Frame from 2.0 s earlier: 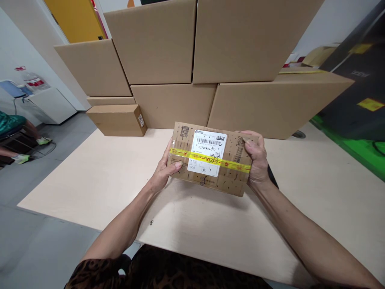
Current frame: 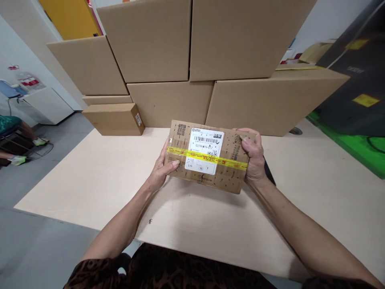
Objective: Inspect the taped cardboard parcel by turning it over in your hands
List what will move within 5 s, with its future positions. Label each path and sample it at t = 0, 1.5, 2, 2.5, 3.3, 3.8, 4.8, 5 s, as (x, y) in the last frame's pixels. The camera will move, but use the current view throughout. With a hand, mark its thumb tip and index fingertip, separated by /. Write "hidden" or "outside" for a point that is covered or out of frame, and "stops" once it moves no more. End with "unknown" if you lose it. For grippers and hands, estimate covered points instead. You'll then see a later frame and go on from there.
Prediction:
cardboard parcel with yellow tape: (209, 156) (185, 141) (189, 143) (199, 150) (187, 141) (200, 140) (195, 157) (203, 144)
left hand: (178, 161)/(173, 136) (168, 153)/(169, 138) unknown
right hand: (239, 139)/(238, 135) (215, 155)/(214, 134) (220, 149)/(211, 138) (226, 138)/(213, 142) (211, 167)/(215, 132) (221, 156)/(223, 129) (211, 184)/(214, 140) unknown

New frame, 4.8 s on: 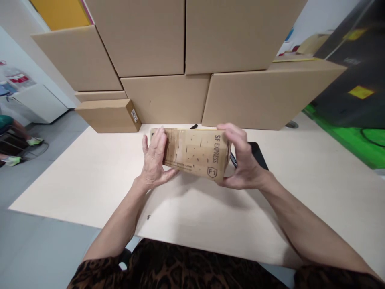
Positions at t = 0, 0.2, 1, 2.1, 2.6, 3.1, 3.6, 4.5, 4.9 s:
cardboard parcel with yellow tape: (191, 153) (199, 140) (196, 141) (220, 128) (203, 126) (179, 135) (175, 144) (197, 133) (210, 146)
left hand: (182, 173)/(166, 134) (178, 165)/(145, 124) (158, 140)/(169, 139) (173, 170)/(175, 139) (167, 166)/(150, 132) (145, 148)/(149, 132) (148, 138)/(155, 131) (172, 160)/(171, 134) (172, 165)/(171, 133)

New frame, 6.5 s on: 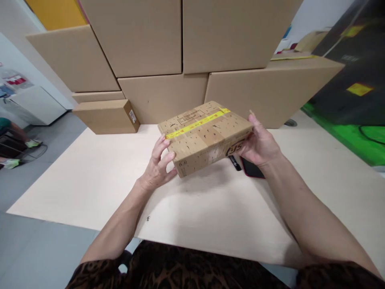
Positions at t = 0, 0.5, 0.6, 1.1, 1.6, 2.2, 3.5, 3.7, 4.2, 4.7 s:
cardboard parcel with yellow tape: (205, 138) (208, 127) (206, 126) (195, 131) (202, 143) (188, 133) (204, 134) (200, 128) (204, 137) (204, 133)
left hand: (182, 170)/(173, 155) (175, 161)/(168, 149) (167, 154)/(158, 133) (166, 155)/(164, 136) (162, 155)/(158, 132) (164, 150)/(160, 136) (178, 163)/(169, 140) (166, 149)/(167, 134) (172, 160)/(174, 137) unknown
right hand: (246, 113)/(229, 123) (239, 126)/(233, 122) (237, 128)/(232, 122) (228, 140)/(222, 120) (230, 140)/(231, 116) (217, 146)/(218, 122) (225, 132)/(220, 130) (222, 137)/(222, 125) (214, 147)/(216, 128) (209, 146)/(217, 124)

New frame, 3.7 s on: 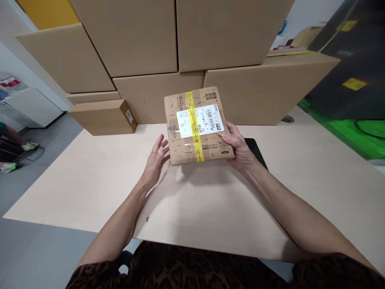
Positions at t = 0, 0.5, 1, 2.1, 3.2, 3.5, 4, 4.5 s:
cardboard parcel with yellow tape: (197, 126) (201, 136) (201, 131) (191, 153) (200, 163) (204, 164) (212, 167) (178, 123)
left hand: (163, 149)/(164, 134) (170, 160)/(171, 136) unknown
right hand: (219, 135)/(219, 123) (211, 146)/(213, 127) (207, 145)/(215, 122) (214, 148)/(209, 127) (219, 139)/(219, 128) (226, 144)/(221, 124) (230, 184)/(221, 128) (229, 129)/(234, 108)

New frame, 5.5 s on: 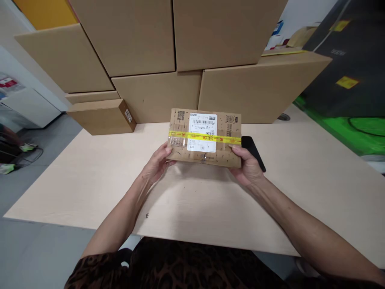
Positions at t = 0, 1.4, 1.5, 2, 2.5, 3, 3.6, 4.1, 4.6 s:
cardboard parcel with yellow tape: (205, 137) (200, 144) (201, 145) (199, 151) (201, 154) (198, 155) (198, 158) (195, 156) (205, 145)
left hand: (171, 147)/(174, 143) (172, 150)/(174, 136) (170, 147)/(175, 137) (167, 148)/(166, 131) (167, 150)/(164, 134) (165, 148)/(162, 130) (166, 148)/(164, 130) (163, 142)/(168, 132) (160, 157)/(169, 132)
right hand: (228, 147)/(222, 138) (229, 158)/(222, 137) (228, 156)/(222, 138) (226, 160)/(219, 140) (226, 161)/(219, 140) (233, 150)/(219, 138) (226, 158)/(218, 141) (222, 162)/(215, 141) (233, 146)/(219, 140)

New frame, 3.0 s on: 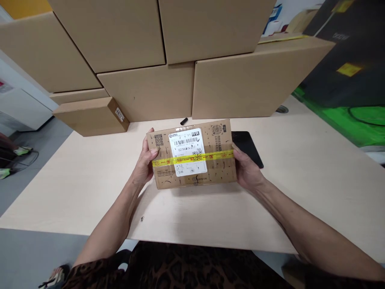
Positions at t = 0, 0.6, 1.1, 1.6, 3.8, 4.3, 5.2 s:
cardboard parcel with yellow tape: (192, 154) (193, 157) (190, 156) (199, 144) (209, 136) (194, 146) (200, 138)
left hand: (157, 149)/(155, 130) (159, 149)/(157, 129) (155, 143)/(161, 131) (151, 160)/(162, 131) (168, 180)/(166, 150) (160, 149)/(169, 144) (174, 167)/(173, 134)
right hand: (229, 149)/(215, 135) (221, 156)/(214, 138) (218, 162)/(210, 139) (229, 143)/(215, 137) (235, 160)/(240, 142) (221, 160)/(217, 135) (229, 146)/(220, 136)

